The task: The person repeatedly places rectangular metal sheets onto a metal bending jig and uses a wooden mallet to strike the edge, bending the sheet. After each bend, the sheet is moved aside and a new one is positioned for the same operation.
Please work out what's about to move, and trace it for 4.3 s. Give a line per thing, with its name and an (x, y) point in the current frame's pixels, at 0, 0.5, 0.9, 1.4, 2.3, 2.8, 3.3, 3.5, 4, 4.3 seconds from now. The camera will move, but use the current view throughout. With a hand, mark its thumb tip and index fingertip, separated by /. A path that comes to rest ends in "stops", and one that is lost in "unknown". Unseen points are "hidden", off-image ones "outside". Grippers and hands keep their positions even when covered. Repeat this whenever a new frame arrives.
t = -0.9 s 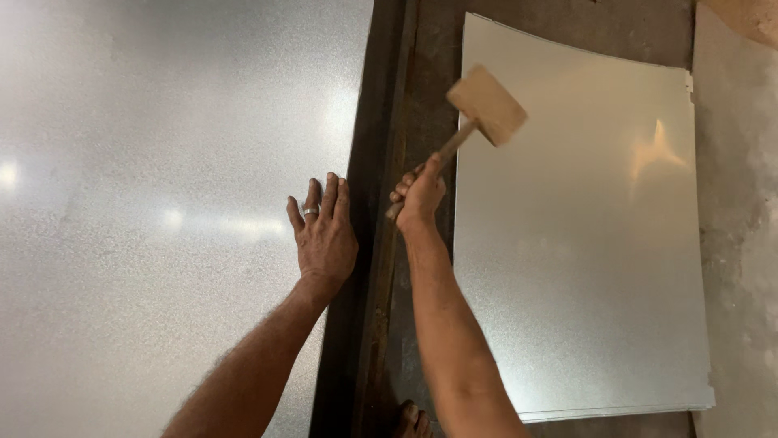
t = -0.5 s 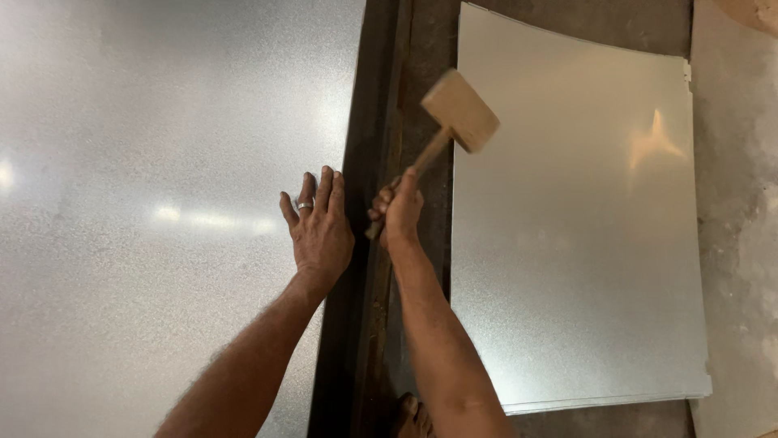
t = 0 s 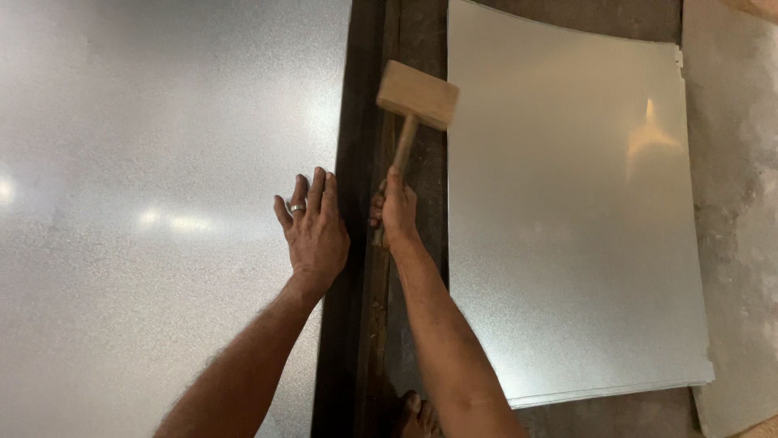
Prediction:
wooden mallet: (411, 119) (401, 127) (395, 106) outside outside outside (407, 21) (391, 26) outside outside
galvanized metal sheet with curved edge: (156, 209) (153, 187) (150, 186) (145, 186) (148, 174) (151, 168) (148, 163) (151, 164) (145, 163) (144, 161)
left hand: (331, 213)/(326, 177) (343, 162)/(329, 127) (341, 140)/(337, 104) (345, 141)/(341, 107) (343, 142)/(340, 111) (342, 148)/(339, 114) stops
right hand: (391, 168)/(380, 191) (389, 188)/(374, 205) (400, 172)/(389, 192) (395, 69)/(405, 85) (406, 19)/(408, 33) (422, 33)/(411, 52) (403, 104)/(392, 128) (406, 104)/(393, 129) (424, 70)/(410, 93) (430, 50)/(413, 74)

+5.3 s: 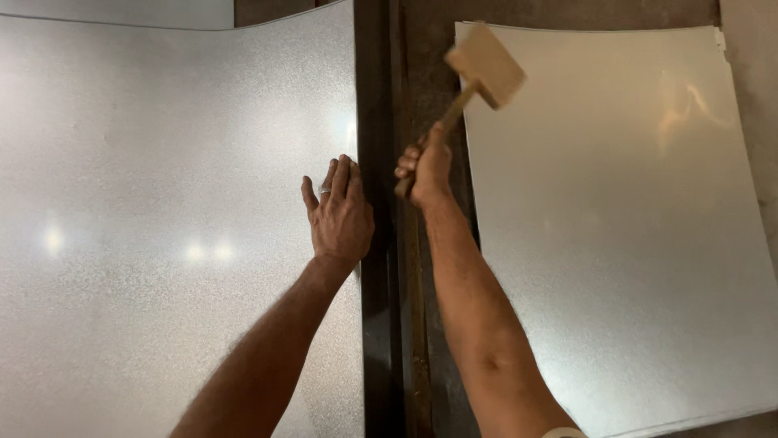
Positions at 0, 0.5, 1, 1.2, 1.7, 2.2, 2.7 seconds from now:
wooden mallet: (472, 88) (585, 344) outside hidden hidden hidden hidden
galvanized metal sheet with curved edge: (173, 241) (162, 285) (112, 298) (23, 315) outside outside outside
left hand: (357, 199)/(351, 164) (384, 435)/(395, 394) outside outside outside outside outside
right hand: (434, 129)/(421, 151) (561, 371)/(568, 394) (485, 422)/(500, 406) outside/(475, 414) outside/(406, 437) (395, 360)/(412, 355) (245, 384)/(255, 388)

